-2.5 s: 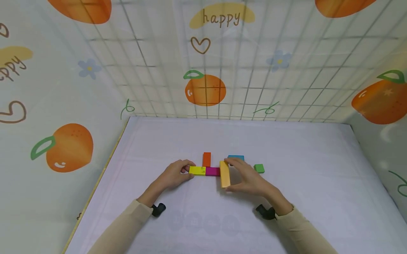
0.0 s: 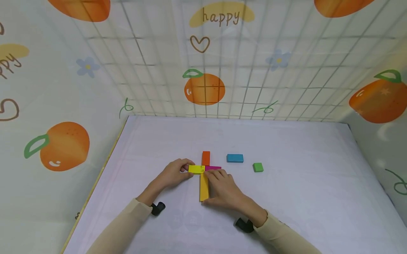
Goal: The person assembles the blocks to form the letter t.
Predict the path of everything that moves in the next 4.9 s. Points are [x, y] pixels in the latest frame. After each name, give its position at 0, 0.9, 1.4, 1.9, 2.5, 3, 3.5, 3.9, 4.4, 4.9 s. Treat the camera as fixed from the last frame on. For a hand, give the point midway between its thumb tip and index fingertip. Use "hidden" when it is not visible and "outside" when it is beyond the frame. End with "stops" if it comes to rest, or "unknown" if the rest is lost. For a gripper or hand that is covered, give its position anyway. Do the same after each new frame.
right hand: [202, 188] [209, 176] [219, 171] [219, 170] [223, 169] [234, 167] [248, 164] [256, 163] [259, 164] [258, 166]

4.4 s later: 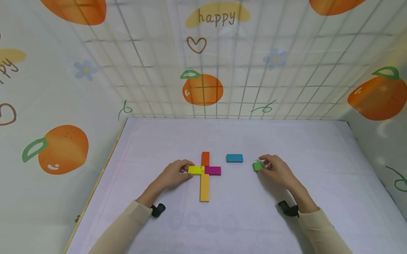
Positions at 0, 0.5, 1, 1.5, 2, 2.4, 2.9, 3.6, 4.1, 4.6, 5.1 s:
green square block: [258, 167] [257, 166] [257, 166] [256, 167] [252, 170] [245, 176] [235, 184] [225, 193] [219, 199] [215, 205] [211, 209]
right hand: [258, 164] [257, 166] [257, 166] [256, 167] [251, 170] [244, 178] [235, 185] [224, 195] [218, 202] [214, 208] [209, 212]

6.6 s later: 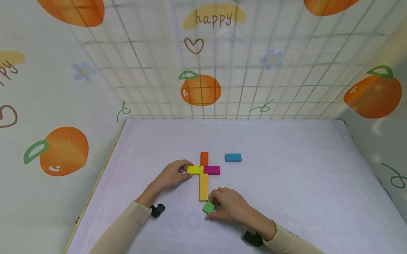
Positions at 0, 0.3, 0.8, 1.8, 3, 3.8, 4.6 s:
right hand: [207, 210] [207, 210] [211, 205] [233, 175] [238, 156] [236, 158] unknown

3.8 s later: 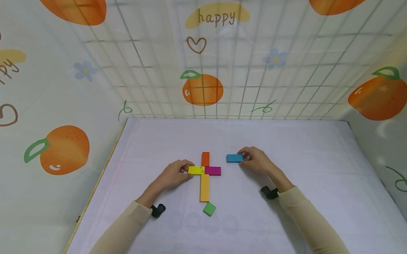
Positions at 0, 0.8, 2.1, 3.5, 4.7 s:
blue rectangular block: [235, 158] hidden [234, 164] [230, 186] [227, 210]

